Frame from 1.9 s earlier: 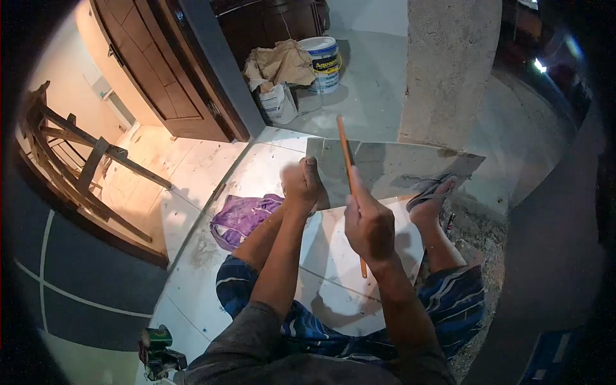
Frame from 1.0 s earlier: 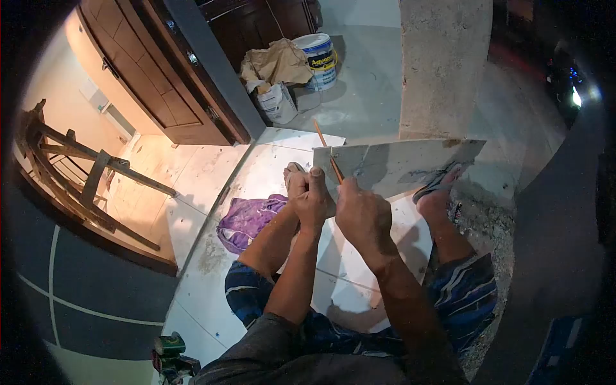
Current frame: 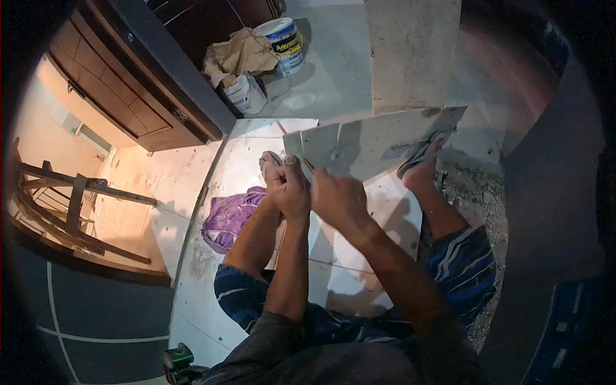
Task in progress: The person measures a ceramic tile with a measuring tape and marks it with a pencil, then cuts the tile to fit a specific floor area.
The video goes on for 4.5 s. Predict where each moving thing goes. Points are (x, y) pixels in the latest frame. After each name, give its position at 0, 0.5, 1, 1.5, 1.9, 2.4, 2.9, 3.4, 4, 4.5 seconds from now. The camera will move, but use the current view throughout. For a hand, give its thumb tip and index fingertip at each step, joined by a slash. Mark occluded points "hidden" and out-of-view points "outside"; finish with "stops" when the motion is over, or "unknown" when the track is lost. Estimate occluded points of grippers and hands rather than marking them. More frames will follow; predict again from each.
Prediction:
orange hacksaw blade: (306, 162) (324, 168) (322, 171) (323, 167) (320, 164) (328, 155) (337, 152) (332, 128) (333, 142) (335, 145)
left hand: (286, 158)/(288, 175) (286, 143)/(288, 165) (289, 146)/(290, 165) (290, 142)/(292, 164) (291, 144)/(292, 164) (296, 134)/(296, 156) (324, 147)/(322, 156) (332, 150)/(326, 158) (337, 146)/(326, 155) (334, 142)/(329, 157)
right hand: (316, 186)/(322, 182) (342, 194)/(348, 195) (328, 195)/(333, 190) (338, 201)/(337, 171) (336, 199)/(328, 170) (347, 198)/(343, 169) (346, 184)/(348, 182) (345, 152)/(349, 155) (344, 169)/(349, 163) (346, 172)/(348, 167)

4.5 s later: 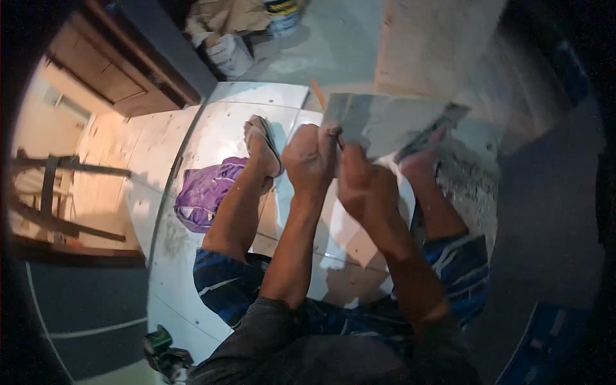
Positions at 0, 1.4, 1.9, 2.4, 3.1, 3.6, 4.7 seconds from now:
grey and tan flat panel: (393, 125) (394, 129) (391, 127) (391, 126) (406, 131) (406, 123) (406, 123)
orange hacksaw blade: (332, 127) hidden (342, 171) (342, 171) (336, 134) (357, 151) (353, 165)
left hand: (332, 125)/(323, 142) (315, 127)/(310, 137) (304, 117)/(297, 136) (311, 133)/(306, 144) (330, 134)/(320, 154) (322, 125)/(320, 139) (326, 118)/(325, 136)
right hand: (343, 163)/(346, 156) (334, 162)/(337, 154) (353, 207)/(361, 207) (351, 204)/(359, 204) (350, 164)/(356, 161) (367, 183)/(374, 180) (360, 192)/(363, 183)

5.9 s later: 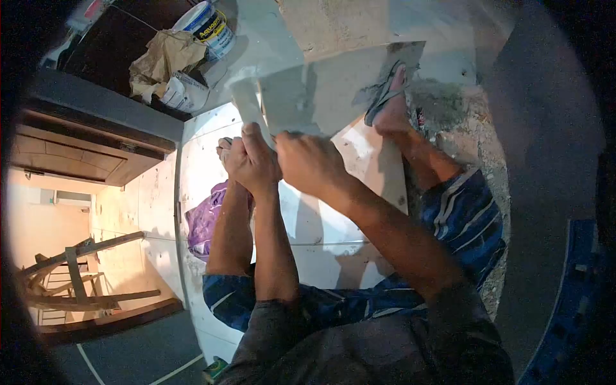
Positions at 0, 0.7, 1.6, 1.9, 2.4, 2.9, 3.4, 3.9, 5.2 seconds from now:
orange hacksaw blade: hidden (310, 176) (235, 111) (248, 121) (271, 138) (293, 155) (298, 163) (302, 170) hidden
left hand: (247, 128)/(254, 144) (223, 165)/(261, 158) (261, 147)/(268, 153) (259, 144)/(267, 147) (255, 133)/(266, 140) (260, 137)/(267, 144) (254, 131)/(263, 140) (258, 136)/(266, 145) (249, 136)/(256, 144)
right hand: (285, 153)/(288, 146) (336, 204)/(336, 199) (288, 157)/(293, 154) (289, 160)/(296, 155) (300, 169)/(306, 166) (301, 174)/(309, 169) (292, 162)/(295, 156) (315, 186)/(320, 183) (309, 187)/(312, 186)

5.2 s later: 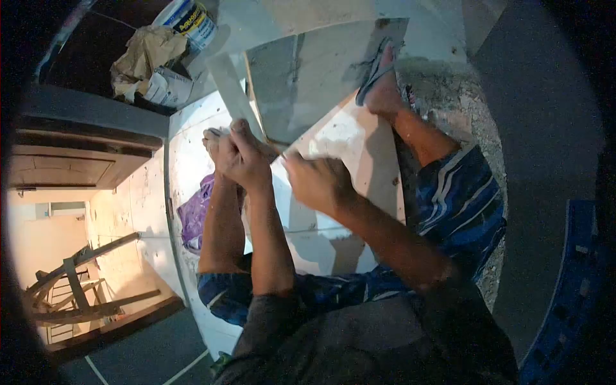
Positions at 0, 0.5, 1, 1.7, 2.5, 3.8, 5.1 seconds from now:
grey and tan flat panel: (321, 75) (314, 72) (323, 69) (324, 65) (330, 67) stops
orange hacksaw blade: hidden (296, 165) (239, 121) (288, 149) hidden (293, 157) (307, 179)
narrow pale panel strip: (234, 96) (247, 100) (244, 100) (239, 92) (247, 92) (241, 87) (229, 96)
left hand: (231, 124)/(239, 132) (226, 144)/(248, 151) (256, 141)/(260, 154) (247, 129)/(261, 137) (250, 134)/(259, 138) (247, 124)/(255, 129) (236, 123)/(255, 132)
right hand: (297, 173)/(301, 172) (317, 190)/(326, 191) (279, 156)/(283, 149) (311, 171)/(316, 166) (291, 165)/(296, 160) (306, 188)/(312, 183) (331, 214)/(336, 210)

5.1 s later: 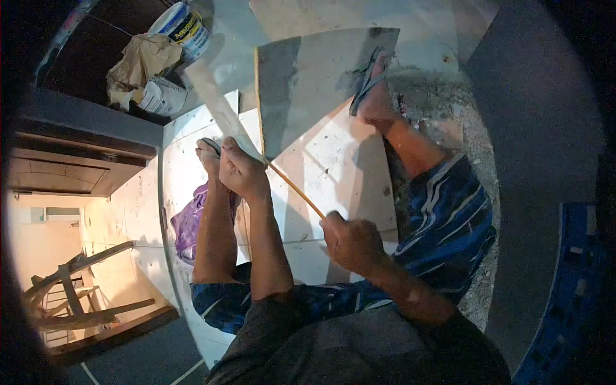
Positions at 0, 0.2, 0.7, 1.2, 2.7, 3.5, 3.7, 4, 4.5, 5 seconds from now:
grey and tan flat panel: (320, 79) (319, 81) (321, 79) (323, 81) (329, 74) (318, 118) stops
orange hacksaw blade: (297, 192) (265, 160) (266, 162) (299, 203) hidden (295, 198) (329, 209) (359, 183) (347, 193) (265, 183)
narrow pale panel strip: (221, 110) (214, 113) (211, 114) (213, 114) (236, 118) (167, 134) (182, 132) (180, 147) (169, 165) (234, 188)
left hand: (228, 137)/(246, 146) (226, 141)/(243, 149) (231, 144)/(242, 148) (225, 143)/(240, 145) (254, 143)/(253, 156) (193, 157)/(211, 148) (199, 158)/(215, 143) (201, 174)/(213, 154) (180, 209)/(195, 192) (196, 196)/(235, 200)
right hand: (321, 225)/(326, 222) (280, 180)/(285, 176) (283, 180)/(289, 177) (336, 240)/(342, 236) (277, 180)/(282, 176) (325, 229)/(328, 228) (352, 246)/(354, 248) (378, 237)/(375, 237) (368, 246)/(361, 244) (307, 232)/(303, 220)

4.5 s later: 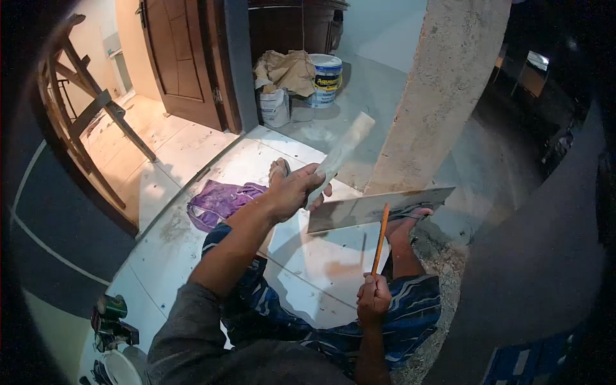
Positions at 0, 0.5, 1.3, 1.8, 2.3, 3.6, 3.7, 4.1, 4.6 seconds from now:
orange hacksaw blade: (380, 243) (351, 207) (385, 221) (367, 248) (375, 219) (366, 257) (365, 258) (365, 251) (367, 239)
narrow pale panel strip: (340, 157) (340, 195) (350, 219) (330, 226) (338, 237) (354, 257) (353, 256) (353, 256) (344, 252)
left hand: (322, 176)/(331, 178) (321, 180)/(328, 202) (334, 231)/(341, 230) (338, 247)/(344, 237) (347, 249)/(344, 234) (359, 255)/(346, 257) (358, 254)/(346, 255) (357, 260)/(345, 254) (357, 230)/(350, 245)
right hand: (372, 277)/(364, 278) (353, 244)/(349, 240) (367, 253)/(361, 250) (350, 268)/(348, 269) (368, 252)/(366, 257) (364, 285)/(370, 269) (362, 285)/(368, 270) (361, 280)/(367, 264) (361, 267)/(368, 252)

